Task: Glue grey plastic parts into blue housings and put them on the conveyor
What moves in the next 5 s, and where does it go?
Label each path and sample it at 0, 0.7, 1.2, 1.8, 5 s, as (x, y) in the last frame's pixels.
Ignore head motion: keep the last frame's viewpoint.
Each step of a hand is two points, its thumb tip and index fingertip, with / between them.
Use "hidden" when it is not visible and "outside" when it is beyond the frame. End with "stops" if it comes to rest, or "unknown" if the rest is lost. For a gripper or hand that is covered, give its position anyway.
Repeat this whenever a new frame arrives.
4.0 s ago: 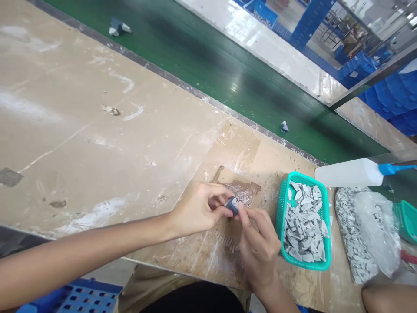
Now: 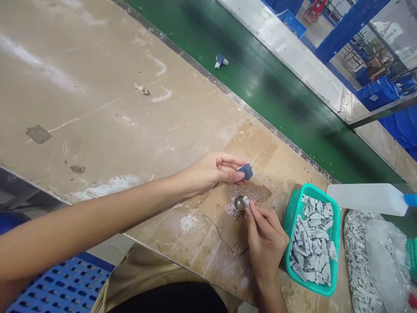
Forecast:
blue plastic housing: (245, 171) (246, 197) (249, 210) (249, 203) hidden
small grey plastic part: (246, 202) (260, 209) (255, 210) (254, 198) hidden
left hand: (250, 181)/(249, 169) (247, 206)/(250, 195) (247, 219)/(253, 211) (257, 214)/(258, 198) (323, 129)/(309, 117)
right hand: (251, 213)/(248, 202) (261, 219)/(266, 208) (259, 223)/(260, 213) (262, 219)/(265, 202) (307, 225)/(309, 215)

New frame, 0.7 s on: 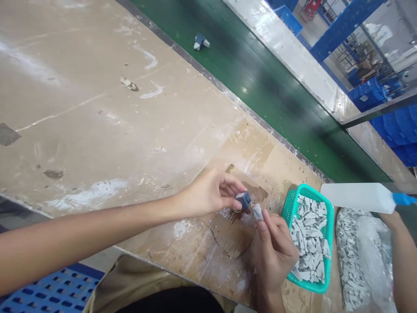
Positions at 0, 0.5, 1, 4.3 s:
blue plastic housing: (244, 201) (247, 214) (247, 206) hidden
small grey plastic part: (257, 212) (253, 214) (252, 202) hidden
left hand: (245, 210)/(247, 198) (245, 223)/(250, 215) (255, 218)/(256, 201) (319, 129)/(306, 117)
right hand: (258, 223)/(264, 212) (256, 227)/(258, 218) (260, 222)/(263, 207) (303, 225)/(305, 216)

